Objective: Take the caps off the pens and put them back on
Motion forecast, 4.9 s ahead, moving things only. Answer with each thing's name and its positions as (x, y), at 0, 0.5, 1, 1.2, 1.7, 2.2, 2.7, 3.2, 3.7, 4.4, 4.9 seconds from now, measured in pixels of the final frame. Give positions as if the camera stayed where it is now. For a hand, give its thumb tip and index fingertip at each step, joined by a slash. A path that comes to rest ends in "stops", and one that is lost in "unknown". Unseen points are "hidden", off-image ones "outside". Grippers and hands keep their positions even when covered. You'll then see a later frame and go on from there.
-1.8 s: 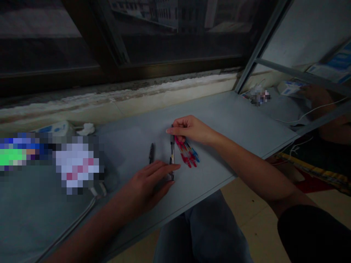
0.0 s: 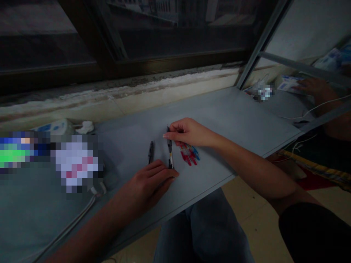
black gel pen: (171, 152) (170, 151) (170, 151) (171, 151) (175, 161) (172, 163) (171, 162) (180, 150) (173, 156) stops
black gel pen: (150, 159) (150, 159) (150, 159) (150, 159) (150, 159) (150, 159) (150, 159) (150, 160) (154, 155) (167, 147) (169, 153)
left hand: (171, 180)/(179, 179) (171, 178)/(179, 179) (171, 178)/(178, 180) (171, 177)/(177, 180) (167, 172)/(175, 172) (176, 185)/(179, 171) (176, 186)/(179, 175) (159, 167)/(146, 170) (155, 164)/(152, 171) (162, 164)/(163, 158) (160, 164)/(163, 170)
right hand: (161, 138)/(177, 140) (161, 139)/(176, 141) (161, 138)/(176, 141) (162, 138)/(176, 142) (163, 147)/(177, 148) (159, 148)/(174, 149) (158, 149)/(174, 151) (168, 135)/(182, 137) (167, 136)/(183, 138) (157, 137)/(185, 147) (162, 148)/(185, 149)

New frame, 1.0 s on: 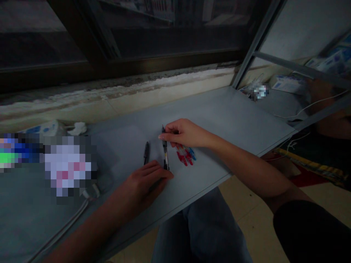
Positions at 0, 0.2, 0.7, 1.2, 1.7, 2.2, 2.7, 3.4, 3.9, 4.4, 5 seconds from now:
black gel pen: (166, 152) (166, 152) (171, 162) (168, 164) (167, 163) (177, 150) (169, 157) stops
black gel pen: (146, 161) (146, 161) (146, 161) (146, 161) (146, 161) (145, 162) (149, 157) (161, 149) (163, 154) (153, 148) (154, 146)
left hand: (167, 179)/(174, 181) (167, 178)/(173, 182) (162, 174)/(171, 173) (172, 186)/(175, 172) (172, 187)/(174, 176) (155, 168)/(142, 172) (150, 165)/(148, 172) (157, 165)/(158, 159) (155, 166)/(159, 172) (147, 158)/(152, 161) (147, 156)/(152, 158)
right hand: (156, 139)/(172, 142) (157, 139)/(172, 142) (158, 148)/(172, 148) (154, 149)/(170, 150) (153, 150)/(170, 152) (164, 135)/(178, 137) (162, 137)/(179, 139) (152, 138)/(180, 147) (156, 150)/(180, 150) (162, 142)/(165, 135) (163, 133)/(166, 131)

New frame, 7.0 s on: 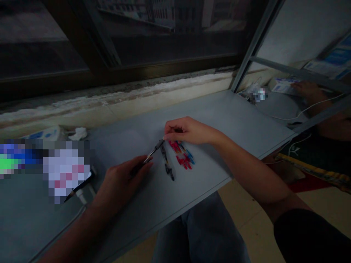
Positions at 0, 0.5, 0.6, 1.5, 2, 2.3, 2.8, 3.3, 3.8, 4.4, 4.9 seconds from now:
black gel pen: (167, 161) (167, 161) (167, 161) (167, 161) (167, 161) (167, 161) (167, 161) (167, 161) (162, 162) (157, 164) (156, 167)
black gel pen: (150, 155) (149, 154) (148, 155) (158, 159) (160, 159) (158, 160) (154, 160) (154, 159) (152, 164) (153, 164) (143, 169)
blue gel pen: (187, 152) (187, 152) (187, 152) (187, 152) (187, 152) (187, 152) (187, 152) (182, 151) (175, 155) (169, 157) (167, 153)
red gel pen: (183, 153) (183, 153) (183, 153) (183, 153) (183, 153) (183, 153) (183, 153) (183, 153) (172, 158) (165, 161) (166, 161)
red gel pen: (178, 154) (178, 154) (178, 154) (178, 154) (178, 154) (178, 154) (178, 154) (178, 154) (167, 159) (161, 162) (159, 162)
left hand: (151, 165)/(152, 160) (146, 162)/(147, 157) (147, 162)/(148, 158) (161, 184)/(165, 189) (162, 186)/(172, 182) (162, 186)/(172, 182) (161, 184)/(168, 182) (160, 180)/(166, 179) (161, 180)/(167, 176) (161, 182)/(157, 192) (161, 178)/(153, 190)
right hand: (162, 139)/(171, 141) (157, 134)/(176, 144) (157, 139)/(172, 144) (153, 143)/(170, 146) (154, 143)/(169, 148) (153, 146)/(167, 149) (166, 136)/(175, 140) (176, 143)/(184, 146) (169, 147)/(180, 151) (162, 151)/(169, 153) (162, 146)/(169, 151)

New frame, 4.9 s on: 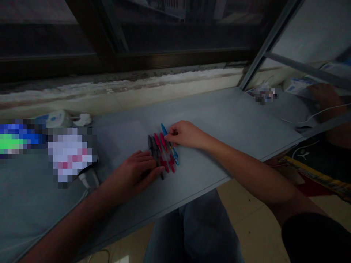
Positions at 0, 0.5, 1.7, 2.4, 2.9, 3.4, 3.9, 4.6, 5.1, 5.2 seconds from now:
blue gel pen: (170, 145) (161, 141) (150, 143) (150, 140) (148, 140) (148, 142) (149, 144) (151, 144) (162, 147) (161, 147)
left hand: (162, 169)/(153, 180) (160, 169)/(157, 163) (147, 150)/(152, 165) (148, 150)/(151, 152) (149, 151)/(150, 157) (149, 151)/(152, 154) (147, 150)/(149, 151) (148, 151)/(150, 151) (162, 176)/(173, 171) (163, 175)/(172, 173)
right hand: (165, 138)/(171, 143) (160, 133)/(166, 129) (160, 140)/(168, 138) (164, 128)/(169, 128) (170, 115)/(170, 111) (163, 131)/(164, 128) (166, 134)/(174, 135) (165, 135)/(180, 141) (161, 127)/(176, 132) (160, 129)/(175, 134)

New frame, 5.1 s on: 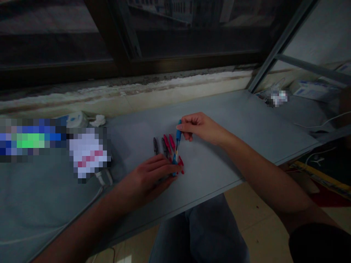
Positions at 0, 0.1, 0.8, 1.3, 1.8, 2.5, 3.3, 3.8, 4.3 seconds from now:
blue gel pen: (177, 148) (176, 148) (174, 150) (175, 149) (176, 150) (176, 149) (183, 150) (202, 139) (198, 146)
left hand: (173, 176)/(183, 172) (173, 176)/(182, 174) (174, 181)/(181, 184) (174, 179)/(180, 182) (177, 178)/(183, 182) (176, 181)/(181, 183) (180, 182)/(185, 171) (177, 170)/(181, 158) (182, 174)/(183, 163)
right hand: (173, 128)/(186, 134) (171, 130)/(185, 135) (167, 137)/(180, 142) (169, 136)/(181, 139) (169, 137)/(180, 140) (169, 137)/(181, 141) (176, 132)/(187, 136) (196, 130)/(200, 131) (190, 134)/(195, 136)

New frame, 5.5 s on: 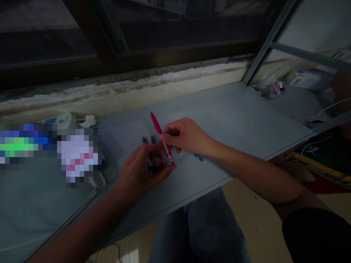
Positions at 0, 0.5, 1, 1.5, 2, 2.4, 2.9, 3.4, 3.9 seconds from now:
red gel pen: (163, 141) (163, 145) (161, 142) (168, 145) (158, 144) (156, 141) (155, 142) (152, 140) (151, 141)
left hand: (170, 164)/(162, 155) (153, 163)/(160, 155) (159, 156)/(158, 147) (157, 155)/(161, 162) (152, 151)/(157, 159) (148, 150)/(155, 152) (151, 149)/(156, 152) (147, 147)/(152, 147) (147, 149)/(153, 147)
right hand: (160, 138)/(167, 145) (162, 115)/(181, 132) (161, 118)/(182, 133) (158, 134)/(183, 142) (163, 132)/(179, 140) (167, 134)/(172, 131) (167, 130)/(173, 128) (172, 107)/(179, 110) (173, 109)/(175, 111)

